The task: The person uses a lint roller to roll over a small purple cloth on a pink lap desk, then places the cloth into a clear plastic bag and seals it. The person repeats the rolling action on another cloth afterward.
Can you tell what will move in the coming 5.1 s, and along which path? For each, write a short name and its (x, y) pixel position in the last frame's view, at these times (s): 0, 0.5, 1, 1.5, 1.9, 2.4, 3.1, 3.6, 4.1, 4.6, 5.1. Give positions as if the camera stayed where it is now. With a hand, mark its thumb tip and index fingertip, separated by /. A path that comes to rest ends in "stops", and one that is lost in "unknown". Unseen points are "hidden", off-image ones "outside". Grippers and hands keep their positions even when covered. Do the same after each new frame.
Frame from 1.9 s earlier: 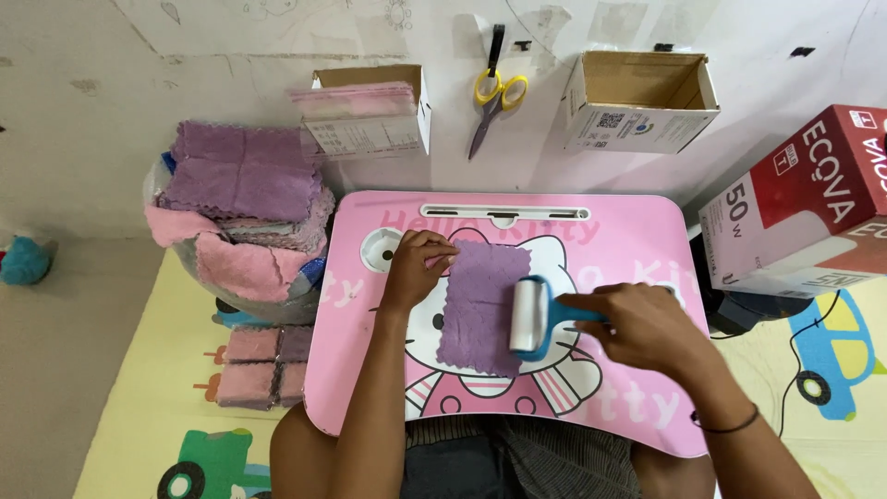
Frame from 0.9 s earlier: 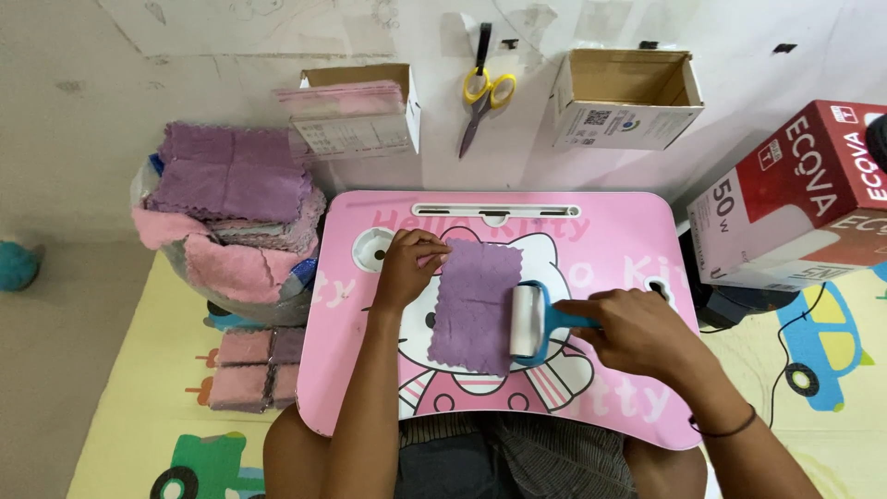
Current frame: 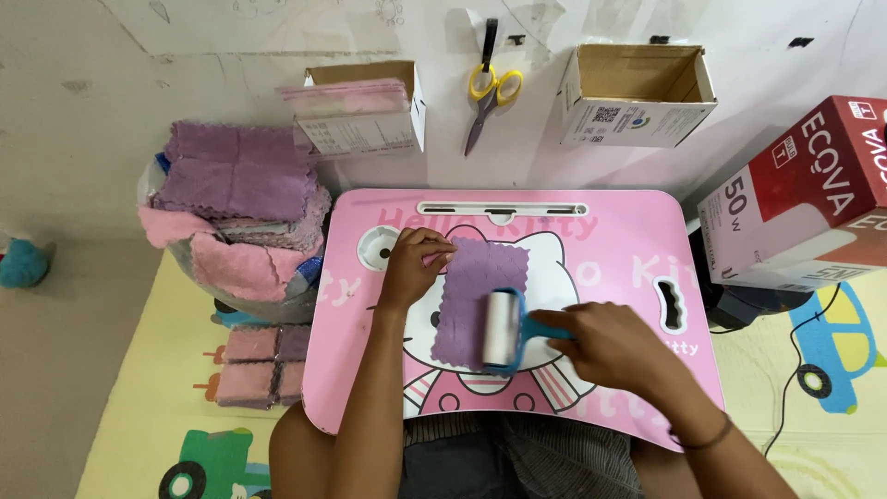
blue-handled lint roller: (513, 330) (515, 336) (465, 330) (578, 305) (581, 254) (599, 253) stops
small purple cloth: (478, 305) (479, 305) (484, 305) (483, 307) (481, 296) (485, 302) (490, 308) (502, 297) (507, 286) (508, 318) (507, 309)
left hand: (450, 257)/(455, 251) (450, 259)/(454, 252) (450, 257)/(455, 251) (468, 271)/(464, 248) (449, 246)/(448, 242) (453, 299)/(445, 294) (470, 304)/(472, 270) (485, 302)/(484, 276) (478, 288)/(479, 281) (497, 288)/(496, 288) (446, 274)/(471, 248)
right hand: (553, 340)/(534, 323) (552, 349)/(532, 327) (507, 342)/(484, 320) (620, 327)/(605, 294) (626, 279)/(612, 240) (514, 318)/(528, 320) (511, 316)/(524, 278) (517, 308)/(516, 274) (534, 292)/(528, 278) (529, 297)/(520, 296) (563, 278)/(531, 253)

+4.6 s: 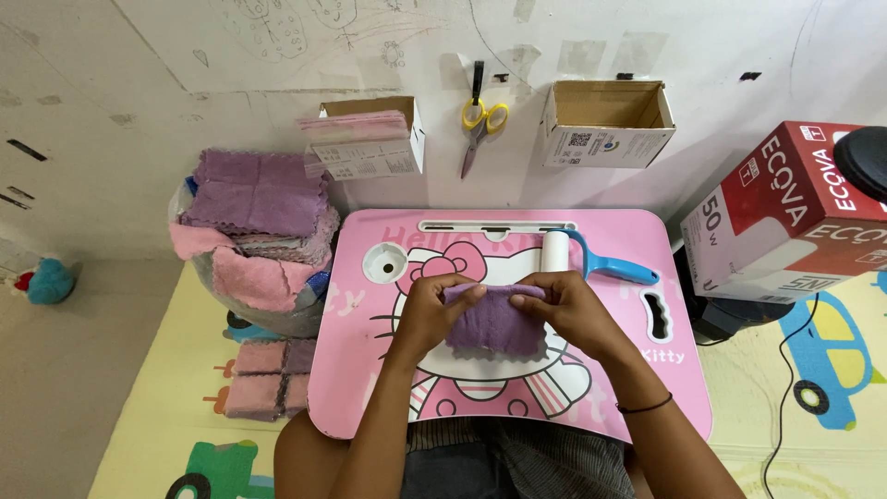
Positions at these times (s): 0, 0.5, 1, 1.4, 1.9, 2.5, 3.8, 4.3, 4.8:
left hand: (484, 291)/(484, 292) (437, 278)/(461, 256) (455, 305)/(468, 285) (447, 311)/(462, 314) (443, 300)/(451, 283) (474, 290)/(476, 285) (470, 297)/(468, 294) (472, 300)/(466, 296) (480, 306)/(480, 290)
right hand: (515, 302)/(507, 300) (544, 283)/(516, 262) (543, 297)/(525, 284) (540, 289)/(532, 289) (538, 291)/(538, 299) (495, 302)/(492, 298) (515, 318)/(516, 279) (526, 305)/(515, 283) (516, 311)/(505, 294)

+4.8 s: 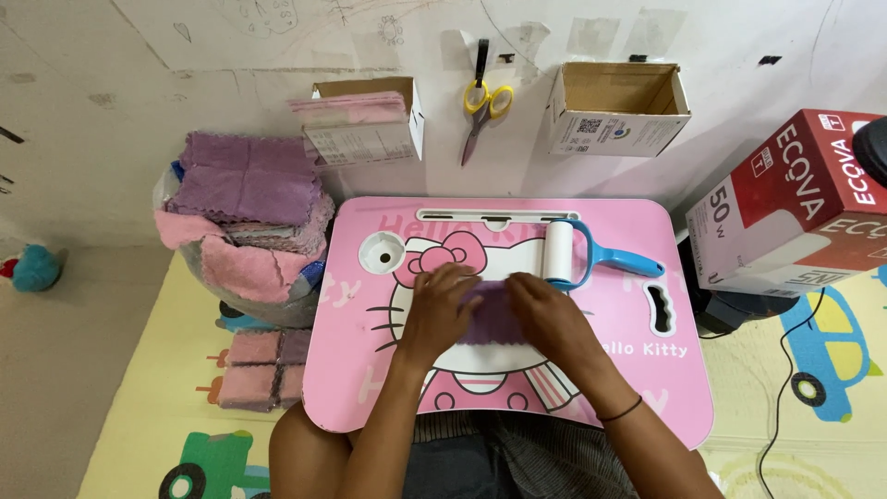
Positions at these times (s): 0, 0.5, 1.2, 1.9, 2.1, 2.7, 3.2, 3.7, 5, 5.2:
blue-handled lint roller: (581, 254) (574, 255) (543, 290) (469, 295) (479, 294) (553, 292) (520, 308) (490, 311) (472, 302) (501, 294)
left hand: (481, 298)/(481, 282) (472, 309)/(474, 275) (454, 312)/(459, 286) (437, 302)/(442, 267) (452, 311)/(448, 270) (461, 332)/(463, 288) (444, 310)/(454, 286) (440, 304)/(449, 279) (442, 299)/(443, 264) (456, 315)/(458, 283)
right hand: (518, 304)/(506, 287) (604, 276)/(596, 244) (574, 288)/(563, 273) (506, 298)/(488, 287) (518, 297)/(498, 284) (583, 297)/(575, 281) (545, 312)/(533, 296) (524, 312)/(504, 297) (503, 297)/(487, 286) (531, 294)/(513, 279)

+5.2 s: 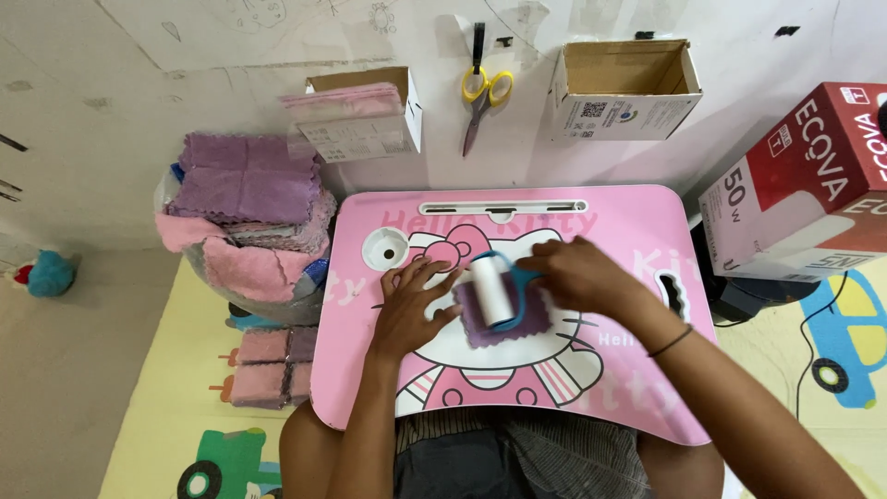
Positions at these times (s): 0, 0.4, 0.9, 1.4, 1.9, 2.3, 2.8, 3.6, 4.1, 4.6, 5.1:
blue-handled lint roller: (506, 287) (563, 280) (485, 314) (588, 289) (581, 253) (591, 247) (591, 247) (581, 252) (560, 286) (486, 298) (569, 288)
small purple cloth: (509, 310) (500, 308) (504, 307) (501, 306) (502, 309) (499, 310) (481, 273) (504, 299) stops
left hand: (461, 309)/(462, 276) (462, 312)/(469, 296) (441, 298)/(463, 285) (447, 296)/(465, 282) (453, 298)/(464, 283) (443, 288)/(456, 269) (436, 283)/(450, 265) (468, 316)/(469, 280) (467, 318)/(468, 280) (437, 289)/(446, 253) (449, 292)/(450, 259)
right hand: (537, 285)/(518, 271) (596, 281)/(582, 265) (514, 315)/(500, 301) (624, 293)/(604, 275) (623, 257)/(598, 213) (510, 283)/(497, 263) (513, 264)/(505, 261) (636, 272)/(617, 234) (605, 285)/(595, 274) (531, 302)/(511, 284) (616, 298)/(595, 279)

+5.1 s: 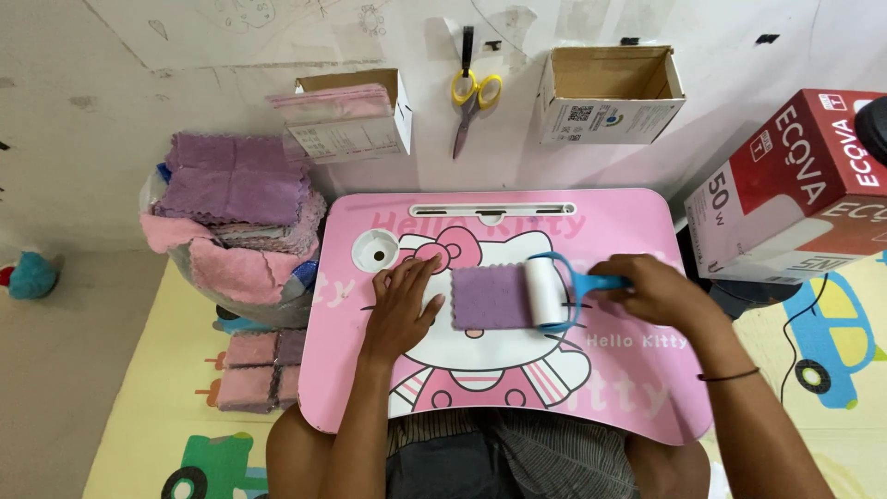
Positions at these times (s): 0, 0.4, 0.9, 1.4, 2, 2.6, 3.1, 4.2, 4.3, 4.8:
blue-handled lint roller: (559, 290) (578, 255) (523, 308) (481, 271) (529, 315) (465, 299) (517, 335) (584, 244) stops
small purple cloth: (492, 297) (494, 298) (473, 293) (472, 308) (476, 299) (487, 301) (478, 298) (462, 308) (457, 314) (467, 290)
left hand: (440, 293)/(441, 260) (457, 311)/(456, 272) (461, 327)/(436, 305) (438, 306)/(438, 293) (447, 310)/(433, 312) (408, 279)/(427, 276) (453, 309)/(438, 279) (438, 295)/(441, 286) (438, 296)/(442, 289) (409, 276)/(413, 254)
right hand: (604, 299)/(584, 281) (612, 275)/(618, 270) (550, 346)/(542, 310) (512, 299)/(494, 269) (562, 348)/(549, 312) (513, 333)/(481, 295) (549, 365)/(532, 333) (481, 289)/(463, 268) (462, 304)/(443, 269) (472, 276)/(471, 268)

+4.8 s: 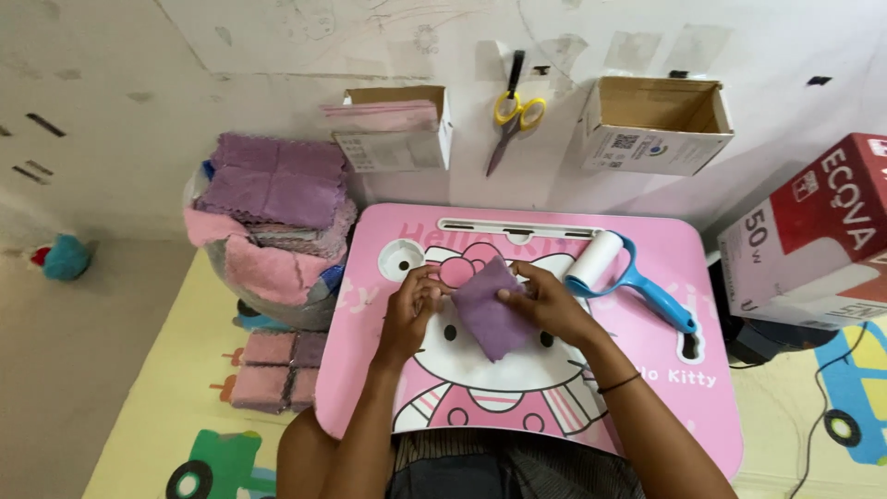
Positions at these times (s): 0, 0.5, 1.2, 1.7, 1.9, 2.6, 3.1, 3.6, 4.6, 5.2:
blue-handled lint roller: (614, 270) (614, 270) (614, 270) (614, 270) (614, 270) (614, 270) (613, 271) (530, 305) (544, 304) (485, 305)
left hand: (437, 290)/(442, 268) (480, 307)/(482, 293) (466, 316)/(479, 288) (465, 305)/(478, 305) (478, 314)/(476, 304) (487, 326)/(491, 311) (471, 314)/(482, 300) (464, 314)/(472, 296) (474, 330)/(478, 298) (440, 305)/(455, 286)
right hand: (499, 295)/(499, 287) (517, 304)/(505, 271) (528, 311)/(520, 320) (534, 317)/(522, 327) (534, 320)/(520, 326) (526, 309)/(513, 291) (634, 314)/(641, 272) (562, 311)/(552, 291) (577, 305)/(570, 292) (524, 308)/(508, 295)

